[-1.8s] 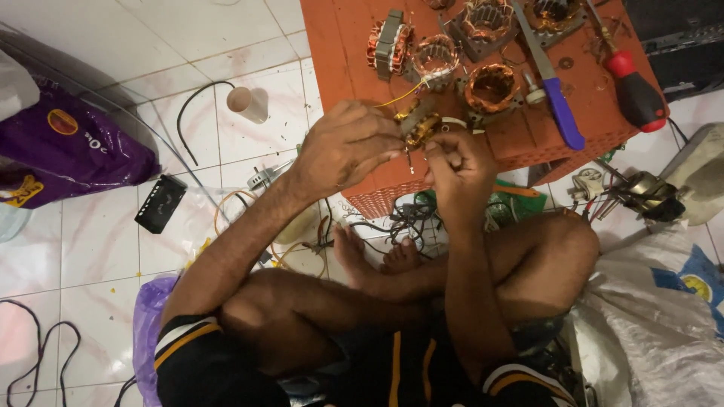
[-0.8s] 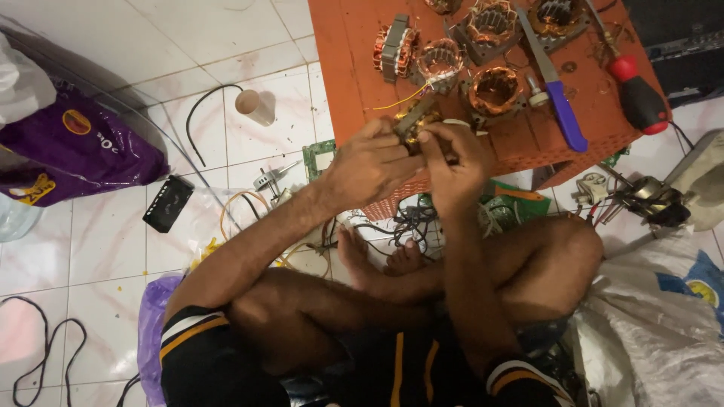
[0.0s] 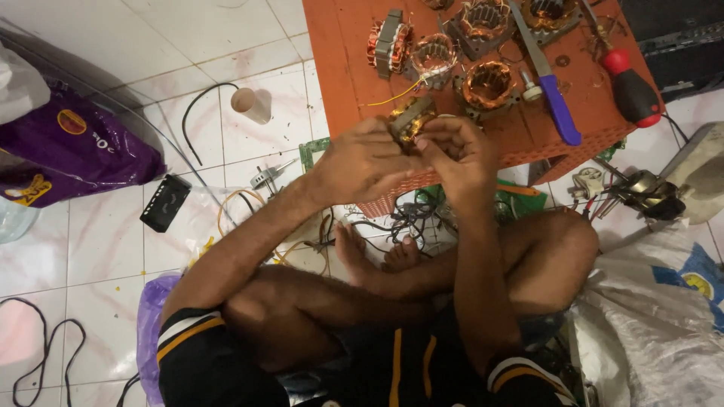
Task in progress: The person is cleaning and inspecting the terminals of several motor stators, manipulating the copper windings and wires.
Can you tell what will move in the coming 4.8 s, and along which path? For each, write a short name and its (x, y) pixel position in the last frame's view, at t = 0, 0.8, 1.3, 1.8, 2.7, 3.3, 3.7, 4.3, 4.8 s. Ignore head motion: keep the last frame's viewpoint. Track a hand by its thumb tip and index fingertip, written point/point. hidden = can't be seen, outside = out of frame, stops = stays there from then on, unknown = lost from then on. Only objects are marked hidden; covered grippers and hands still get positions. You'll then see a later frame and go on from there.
stator with golden-yellow windings: (413, 121) (413, 121) (413, 121) (413, 121) (409, 114) (433, 103) (433, 101) (436, 91) (481, 108)
left hand: (420, 172)/(420, 166) (406, 141)/(407, 136) (412, 142)/(403, 134) (406, 127)/(384, 76) (405, 136)/(403, 128) (409, 127)/(408, 115) (417, 123)/(415, 101) (424, 114)/(420, 75) (451, 146)/(445, 103)
right hand: (419, 143)/(427, 126) (430, 130)/(445, 142) (443, 147)/(456, 143) (432, 154)/(438, 137) (444, 140)/(442, 136) (459, 156)/(457, 150) (452, 156)/(448, 153) (456, 126)/(449, 122) (466, 136)/(464, 144)

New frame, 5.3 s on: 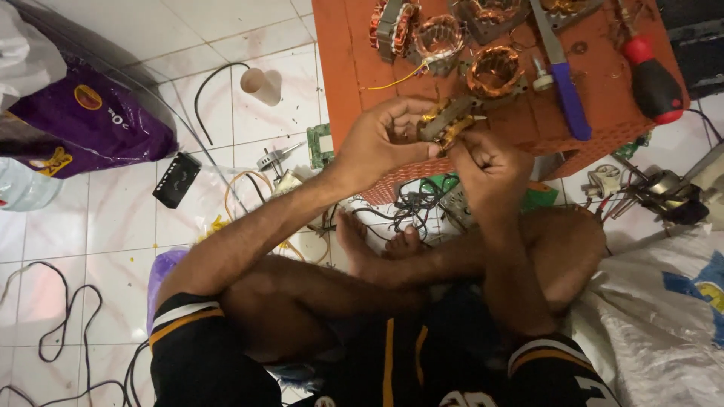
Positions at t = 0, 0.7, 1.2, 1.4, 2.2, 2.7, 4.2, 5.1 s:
right hand: (454, 138)/(454, 147) (446, 146)/(445, 148) (448, 145)/(446, 156) (446, 144)/(447, 156) (445, 150)/(445, 162) (446, 160)/(453, 166) (446, 154)/(453, 164) (447, 155)/(452, 154)

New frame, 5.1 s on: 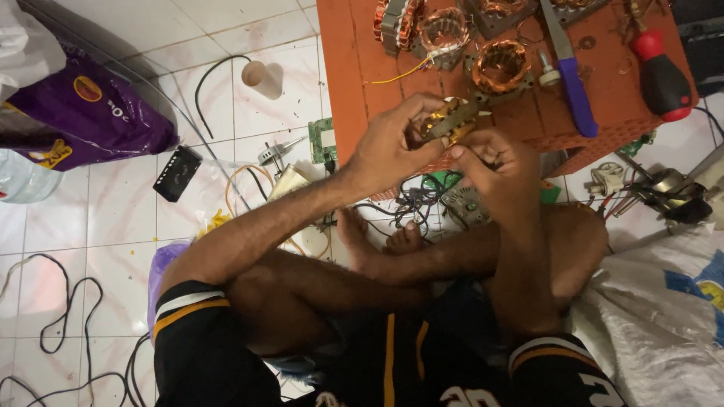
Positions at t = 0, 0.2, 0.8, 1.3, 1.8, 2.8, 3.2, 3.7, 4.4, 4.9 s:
right hand: (452, 148)/(458, 147) (460, 145)/(474, 146) (487, 164)/(474, 146) (466, 144)/(487, 118) (458, 142)/(477, 116) (477, 156)/(485, 148) (505, 187)/(536, 181) (524, 181)/(537, 184) (462, 158)/(468, 145) (460, 156)/(454, 156)

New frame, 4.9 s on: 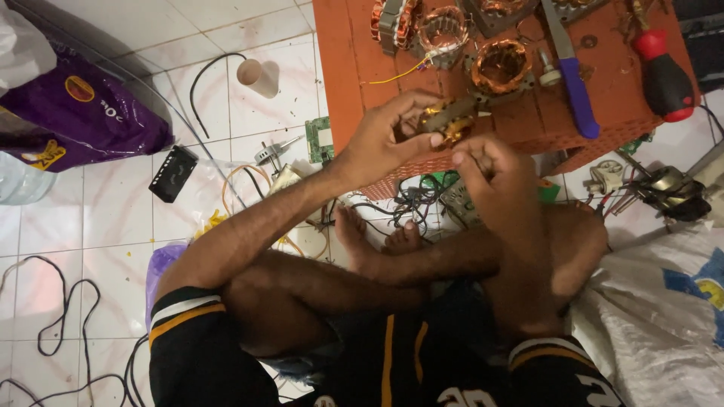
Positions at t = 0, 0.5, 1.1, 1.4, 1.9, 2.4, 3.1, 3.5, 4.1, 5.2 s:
stator with golden-yellow windings: (448, 120) (444, 117) (432, 79) (428, 78) (424, 79) (429, 82) (432, 86) (431, 88) (431, 84) (424, 89)
left hand: (436, 138)/(435, 102) (434, 135)/(434, 98) (419, 103)/(422, 77) (415, 95)/(421, 75) (410, 92)/(417, 73) (417, 99)/(421, 76) (419, 102)/(422, 80) (417, 104)/(419, 79) (420, 102)/(421, 77) (406, 103)/(410, 75)
right hand: (458, 155)/(451, 155) (452, 156)/(448, 152) (434, 130)/(434, 130) (438, 118)/(438, 117) (477, 171)/(471, 164) (495, 293)/(505, 240) outside (712, 381)/outside (710, 403)/outside (483, 206)/(487, 202)

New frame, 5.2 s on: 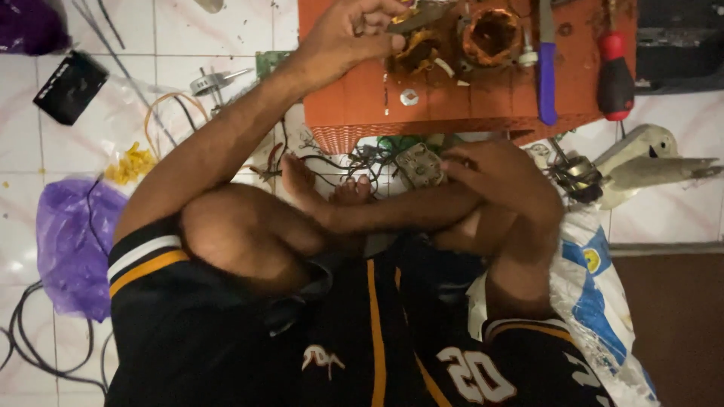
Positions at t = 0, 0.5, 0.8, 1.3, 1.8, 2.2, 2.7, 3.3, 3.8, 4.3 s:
stator with golden-yellow windings: (419, 34) (428, 30) (428, 46) (430, 54) (428, 36) (430, 23) stops
small orange copper coil with dark band: hidden hidden (530, 180) (518, 179) (549, 178) (531, 133) (450, 19) (417, 8) (413, 34) (434, 14)
left hand: (399, 45)/(407, 13) (414, 50)/(425, 16) (409, 36)/(405, 34) (418, 42)/(415, 39) (410, 39)/(424, 13) (393, 15)/outside (441, 61)/outside (384, 2)/outside (378, 28)/(402, 1) (399, 9)/outside
right hand: (451, 170)/(451, 167) (546, 165)/(535, 161) (549, 182)/(543, 180) (518, 178)/(526, 179) (555, 179)/(563, 179) (539, 128)/(562, 99) (456, 13)/outside outside outside (452, 5)/outside

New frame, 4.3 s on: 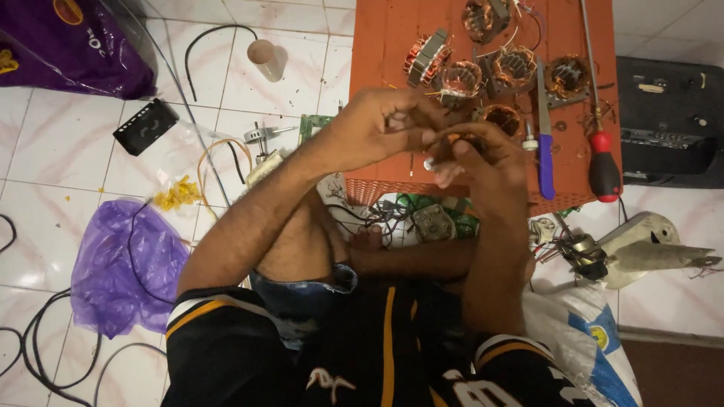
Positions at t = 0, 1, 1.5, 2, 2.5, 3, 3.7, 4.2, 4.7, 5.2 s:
small orange copper coil with dark band: (455, 142) (450, 134) (459, 141) (452, 111) (458, 120) (461, 112) (448, 125) (432, 99) (418, 134) (400, 69)
left hand: (432, 139)/(443, 126) (441, 140)/(449, 101) (449, 165)/(472, 128) (447, 134)/(459, 87) (454, 148)/(469, 102) (457, 139)/(461, 87) (442, 150)/(467, 102) (437, 125)/(452, 70) (420, 154)/(454, 98) (391, 64)/(393, 17)
right hand: (468, 136)/(442, 124) (455, 147)/(466, 128) (452, 166)/(479, 143) (552, 192)/(565, 185) (484, 141)/(488, 128) (475, 140)/(485, 127) (512, 147)/(517, 142) (539, 172)/(552, 168) (588, 156)/(588, 168) (575, 198)/(579, 199)

